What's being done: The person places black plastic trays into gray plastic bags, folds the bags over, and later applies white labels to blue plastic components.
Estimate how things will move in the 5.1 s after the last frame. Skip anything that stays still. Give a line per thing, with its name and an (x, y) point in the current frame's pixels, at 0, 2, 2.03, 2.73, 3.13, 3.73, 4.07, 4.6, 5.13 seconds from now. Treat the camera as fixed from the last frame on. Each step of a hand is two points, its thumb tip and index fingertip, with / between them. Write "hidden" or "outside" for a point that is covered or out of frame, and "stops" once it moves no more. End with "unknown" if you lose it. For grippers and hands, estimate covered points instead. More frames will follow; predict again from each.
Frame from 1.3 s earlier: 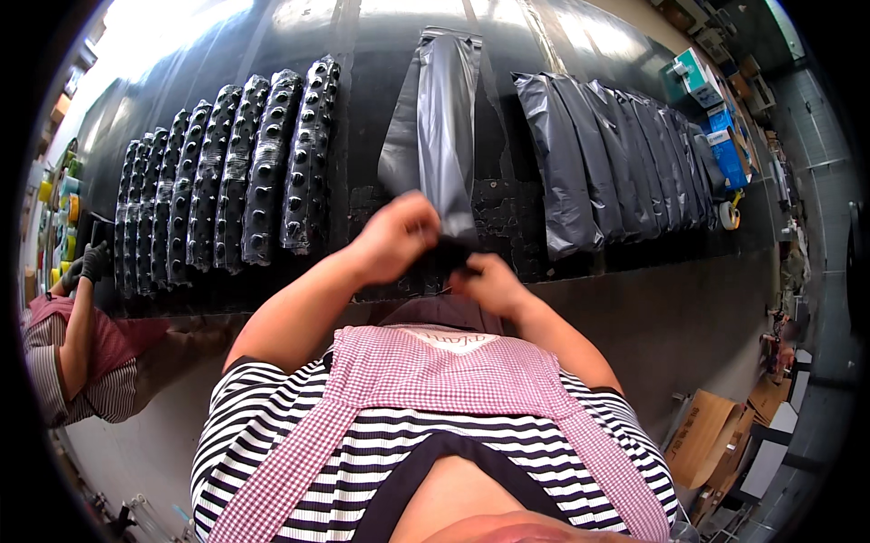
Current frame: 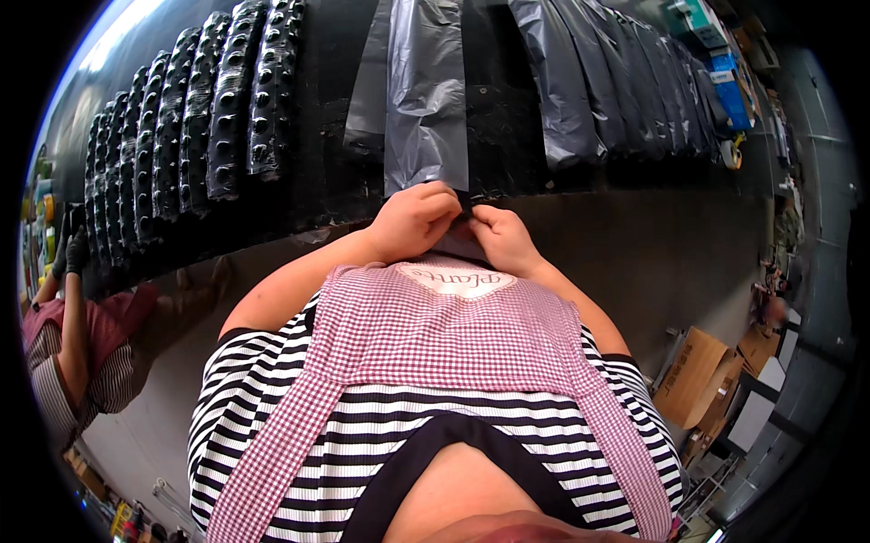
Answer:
gray plastic bag: (426, 95) (418, 28) (418, 28) (510, 48) stops
gray plastic bag: (366, 88) (366, 88) (366, 88) (366, 88) (366, 88) (406, 67) (413, 45) outside outside
wrapped black plastic tray: (275, 84) (275, 84) (275, 84) (282, 54) (324, 48) (496, 126) (460, 194) (424, 135) (413, 163)
left hand: (448, 220)/(452, 212) (388, 111)/(394, 95) (389, 113)/(398, 95) (293, 121)/(257, 77) (344, 93)/(293, 56) (376, 168)/(386, 159) (404, 125)/(404, 125) (383, 40)/(381, 40) (376, 74)/(374, 74)
right hand: (472, 223)/(466, 227) (422, 106)/(433, 73) (413, 109)/(429, 69) (508, 93)/(527, 59) (442, 102)/(451, 64) (526, 209)/(517, 143) (502, 285)/(509, 211) (425, 171)/(451, 123) (440, 95)/(436, 87)

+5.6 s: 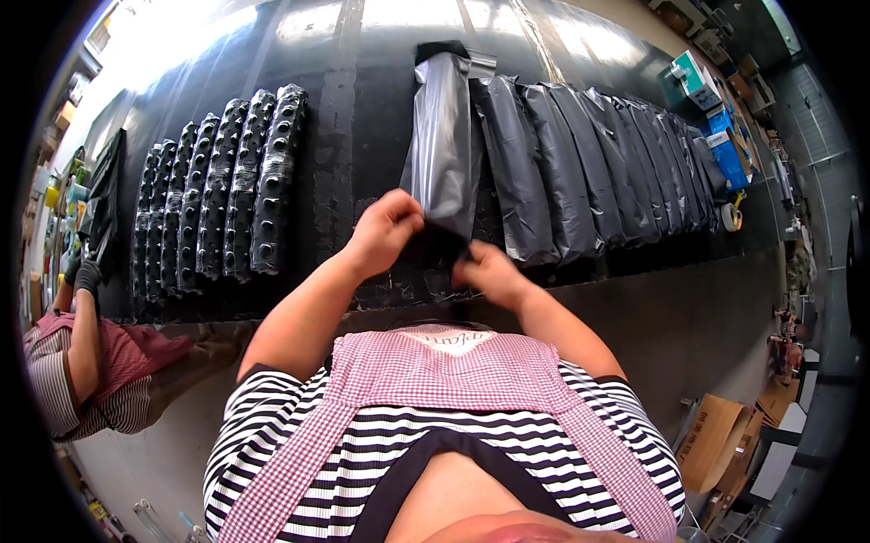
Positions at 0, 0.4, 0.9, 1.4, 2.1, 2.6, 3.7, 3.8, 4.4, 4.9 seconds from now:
gray plastic bag: (443, 149) (436, 177) (428, 201) (423, 198) (436, 181) (438, 160) (437, 160) (452, 165) (483, 164) (480, 153)
gray plastic bag: (455, 133) (455, 133) (455, 133) (455, 133) (455, 133) (455, 133) (455, 133) (455, 133) (394, 180) (352, 207)
left hand: (418, 224)/(417, 222) (405, 276)/(394, 262) (446, 310)/(445, 299) (313, 362)/(314, 359) (392, 259)/(397, 251) (407, 252)/(409, 247) (417, 222)/(414, 199) (408, 216)/(399, 194) (358, 188)/(351, 199) (321, 238)/(319, 245)
right hand: (458, 269)/(451, 265) (457, 294)/(461, 303) (454, 309)/(454, 302) (476, 293)/(472, 286) (458, 260)/(463, 260) (453, 244)/(442, 239) (426, 207)/(463, 184) (441, 201)/(454, 185) (481, 199)/(496, 178) (473, 191)/(503, 162)

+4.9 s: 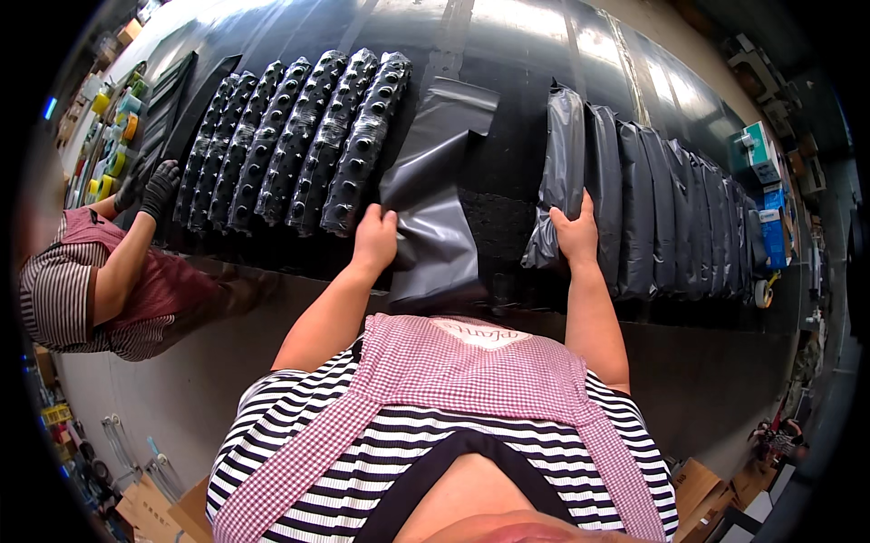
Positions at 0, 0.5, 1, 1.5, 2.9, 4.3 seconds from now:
gray plastic bag: (435, 190) (453, 183) (469, 162) (454, 169) (457, 181) (435, 89)
wrapped black plastic tray: (366, 140) (374, 134) (413, 153) (497, 210) (493, 341) (430, 274)
left hand: (396, 212)/(390, 218) (380, 181)/(368, 138) (422, 209)/(399, 151) (442, 279)/(454, 263) (437, 279)/(443, 276) (427, 157)/(431, 154)
right hand: (554, 208)/(586, 188) (447, 285)/(447, 238) (439, 230)/(458, 192) (480, 252)/(520, 209) (492, 424)/(527, 375) (405, 329)/(454, 284)

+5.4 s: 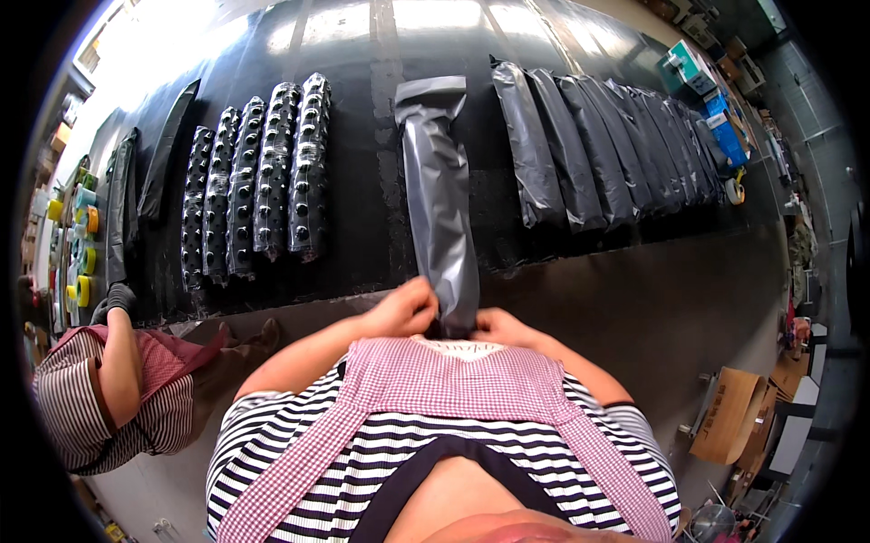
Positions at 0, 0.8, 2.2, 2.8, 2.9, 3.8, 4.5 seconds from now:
gray plastic bag: (439, 197) (431, 204) (438, 185) (438, 184) (434, 183) (491, 134) (478, 136)
left hand: (432, 311)/(428, 312) (391, 295)/(381, 288) (401, 263)/(411, 251) (414, 254)/(404, 258) (414, 250)/(409, 242) (401, 289)/(411, 277) (402, 283)/(411, 273)
right hand: (466, 341)/(459, 331) (453, 315)/(453, 317) (465, 264)/(457, 263) (462, 248)/(476, 263) (468, 241)/(481, 247) (497, 171)/(526, 139) (482, 204)/(515, 153)

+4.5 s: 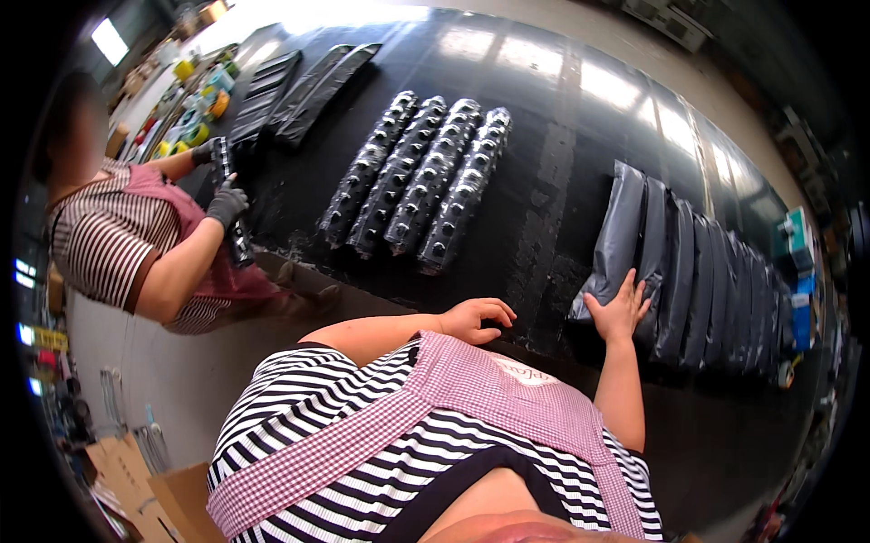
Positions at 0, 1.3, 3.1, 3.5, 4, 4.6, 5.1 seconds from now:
left hand: (495, 334)/(507, 329) (502, 328)/(509, 327) (334, 440)/(337, 432) (275, 457)/(275, 449) (175, 386)/(175, 376) (147, 297)/(151, 290) (173, 138)/(177, 131)
right hand: (589, 299)/(635, 270) (581, 407)/(621, 402) (438, 372)/(439, 344) (286, 363)/(281, 347) (225, 356)/(226, 343) (189, 290)/(196, 279) (202, 284)/(213, 281)

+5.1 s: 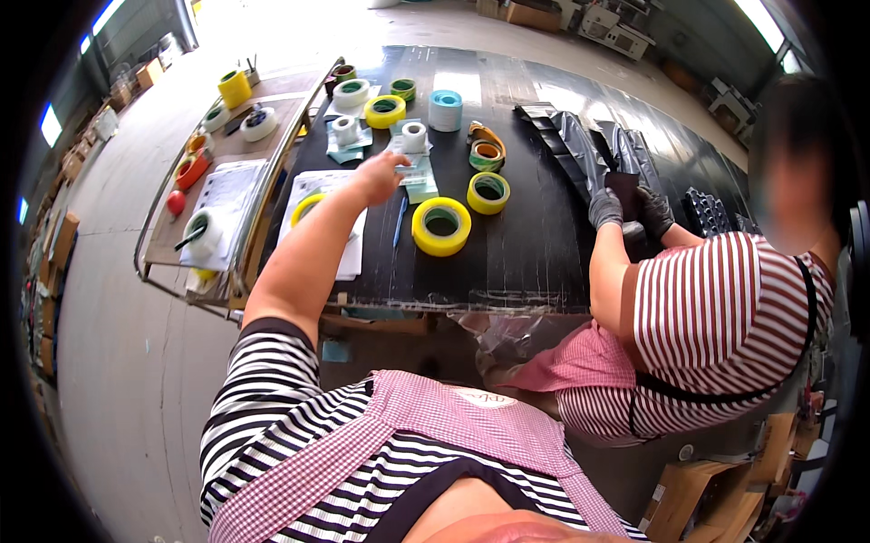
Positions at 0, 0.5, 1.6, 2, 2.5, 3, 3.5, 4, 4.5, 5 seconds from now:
blue-backed white label roll: (444, 110) (450, 110) (557, 272) (612, 484) outside outside (680, 541) (743, 476) (762, 457) (795, 358)
left hand: (400, 180)/(408, 167) (423, 111)/(449, 104) (518, 260)/(532, 261) (578, 476)/(606, 461) outside/(607, 538) (635, 540)/(627, 539) (691, 497)/(688, 495) (718, 421)/(714, 419) (766, 398)/(763, 395) (773, 353)/(769, 349)
right hand: (512, 401)/(518, 390) (520, 403)/(528, 398) (442, 479)/(451, 477) (428, 536)/(435, 534) outside outside outside/(676, 542) (740, 484)/(739, 481) (762, 461)/(760, 461) (794, 367)/(793, 366)

